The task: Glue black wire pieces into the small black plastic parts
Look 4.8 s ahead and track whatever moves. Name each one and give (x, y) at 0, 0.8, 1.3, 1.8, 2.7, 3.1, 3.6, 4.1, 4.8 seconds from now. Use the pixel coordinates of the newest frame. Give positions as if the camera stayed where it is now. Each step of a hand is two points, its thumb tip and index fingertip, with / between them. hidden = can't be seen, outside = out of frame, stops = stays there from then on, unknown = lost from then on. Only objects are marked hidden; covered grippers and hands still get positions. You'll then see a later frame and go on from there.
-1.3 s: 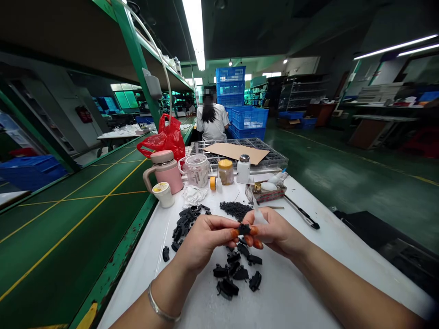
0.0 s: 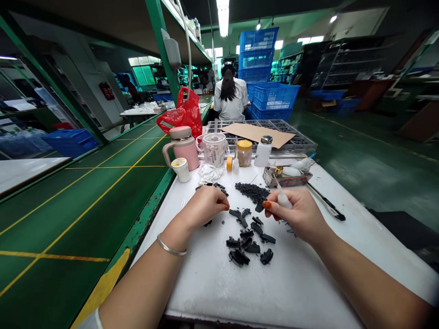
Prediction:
white glue bottle with long nozzle: (283, 200) (281, 201) (284, 201) (285, 207) (286, 210) (284, 214) (281, 220) (281, 221) (284, 217)
small black plastic part: (261, 206) (258, 203) (259, 205) (260, 213) (259, 215) (256, 216) (256, 221) (257, 225) (258, 219)
left hand: (225, 208)/(230, 210) (216, 219)/(225, 225) (236, 208)/(236, 208) (249, 206)/(245, 206) (247, 208)/(239, 204) (247, 209)/(241, 207) (248, 214)/(245, 216) (252, 216)/(244, 218) (249, 209)/(244, 206)
right hand: (262, 202)/(269, 212) (260, 202)/(264, 212) (261, 204)/(264, 213) (262, 211)/(266, 219) (262, 212)/(266, 222) (262, 216)/(268, 227) (260, 225)/(269, 233) (261, 226)/(267, 235) (263, 222)/(272, 232)

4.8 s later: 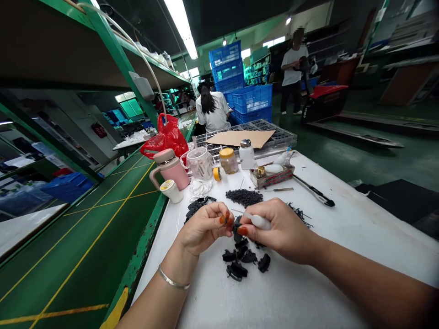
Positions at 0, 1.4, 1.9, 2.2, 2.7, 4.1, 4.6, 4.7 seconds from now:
white glue bottle with long nozzle: (259, 221) (257, 227) (257, 226) (257, 225) (260, 211) (250, 235) stops
left hand: (228, 220)/(226, 218) (232, 226)/(230, 224) (231, 225)/(231, 223) (231, 223)/(231, 222) (230, 218)/(230, 219) (236, 219)/(236, 217) stops
right hand: (240, 231)/(252, 239) (241, 231)/(242, 238) (240, 230)/(243, 237) (241, 229)/(245, 237) (239, 224)/(248, 229) (254, 225)/(255, 233) stops

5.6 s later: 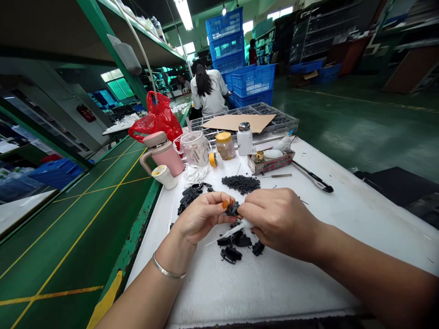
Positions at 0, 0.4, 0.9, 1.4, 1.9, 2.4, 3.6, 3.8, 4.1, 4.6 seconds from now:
white glue bottle with long nozzle: (244, 225) (249, 213) (248, 212) (257, 191) (255, 193) (246, 210) (264, 195) (263, 195) (262, 183) (261, 192)
small black plastic part: (233, 209) (232, 206) (231, 206) (233, 195) (231, 197) (233, 230) hidden hidden hidden hidden
small black plastic part: hidden hidden hidden hidden hidden hidden (197, 184) (203, 187) (212, 191) (220, 193)
short black wire piece: hidden hidden hidden hidden hidden hidden hidden hidden (250, 180) (231, 192)
left hand: (233, 207)/(233, 204) (234, 205)/(231, 202) (233, 203)/(229, 200) (229, 193)/(236, 188) (228, 193)/(234, 187) (198, 180)/(201, 178) (198, 179)/(201, 176) (201, 181)/(209, 179) (214, 188)/(220, 186) (220, 191)/(229, 188)
right hand: (254, 211)/(252, 221) (253, 211)/(247, 215) (250, 209)/(244, 213) (239, 191)/(249, 203) (236, 192)/(247, 203) (234, 221)/(252, 222) (268, 203)/(270, 204) (265, 200)/(266, 202) (255, 189)/(258, 195) (240, 196)/(235, 195)

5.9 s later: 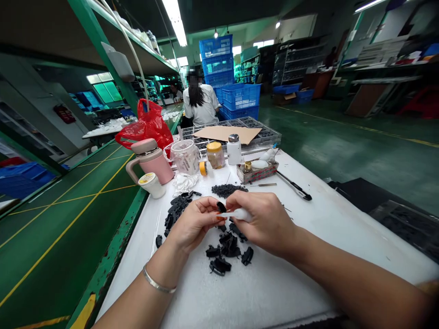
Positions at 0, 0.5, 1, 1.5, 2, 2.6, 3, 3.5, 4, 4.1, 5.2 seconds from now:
white glue bottle with long nozzle: (241, 215) (234, 206) (235, 207) (246, 186) (252, 181) (251, 183) (250, 184) (250, 185) (250, 184) (251, 184) (237, 207)
small black plastic part: (221, 208) (218, 208) (215, 208) (215, 205) (215, 205) (217, 209) (217, 210) (217, 210) (218, 210) (218, 210) (227, 215)
right hand: (239, 215)/(231, 212) (226, 210)/(227, 199) (225, 213)/(227, 207) (238, 184)/(238, 187) (242, 185)/(250, 177) (245, 185)/(247, 182) (244, 185)/(247, 183) (244, 186)/(246, 185) (244, 186)/(246, 185) (245, 186)/(247, 185) (225, 215)/(229, 216)

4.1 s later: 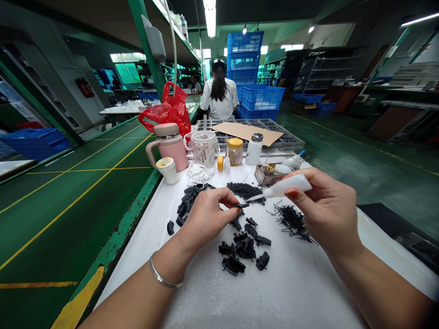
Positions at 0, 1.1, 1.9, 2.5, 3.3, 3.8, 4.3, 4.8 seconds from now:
white glue bottle with long nozzle: (289, 186) (265, 208) (269, 204) (272, 200) (282, 191) (294, 182) stops
small black plastic part: (238, 207) (251, 214) (255, 209) (252, 209) (263, 196) (274, 184) (274, 184) (271, 186)
left hand: (237, 210)/(239, 208) (248, 211)/(247, 205) (203, 183)/(204, 182) (198, 198)/(205, 198) (230, 200)/(238, 198) (245, 200)/(249, 201) (239, 195)/(241, 196) (235, 196)/(240, 195)
right hand: (282, 186)/(283, 186) (251, 213)/(252, 215) (253, 208)/(260, 211) (252, 206)/(258, 212) (261, 192)/(266, 202) (273, 180)/(274, 187) stops

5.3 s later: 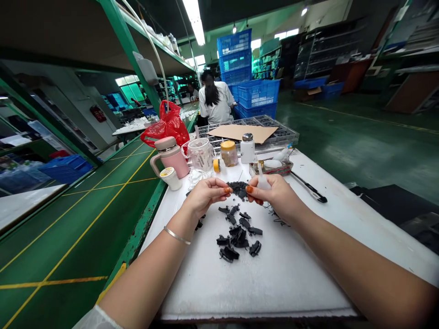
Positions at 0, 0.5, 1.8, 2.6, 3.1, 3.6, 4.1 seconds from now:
white glue bottle with long nozzle: (263, 185) (255, 195) (257, 189) (263, 196) (258, 205) stops
small black plastic part: (246, 191) (235, 204) (240, 197) (238, 205) (234, 211) stops
left hand: (231, 191)/(226, 188) (229, 195)/(225, 197) (237, 202)/(240, 198) (227, 198)/(226, 198) (230, 201)/(227, 205) (231, 202)/(229, 207) (231, 202)/(232, 208)
right hand: (244, 187)/(250, 194) (235, 203)/(242, 210) (241, 195)/(241, 200) (239, 205)/(245, 212) (237, 212)/(246, 219) stops

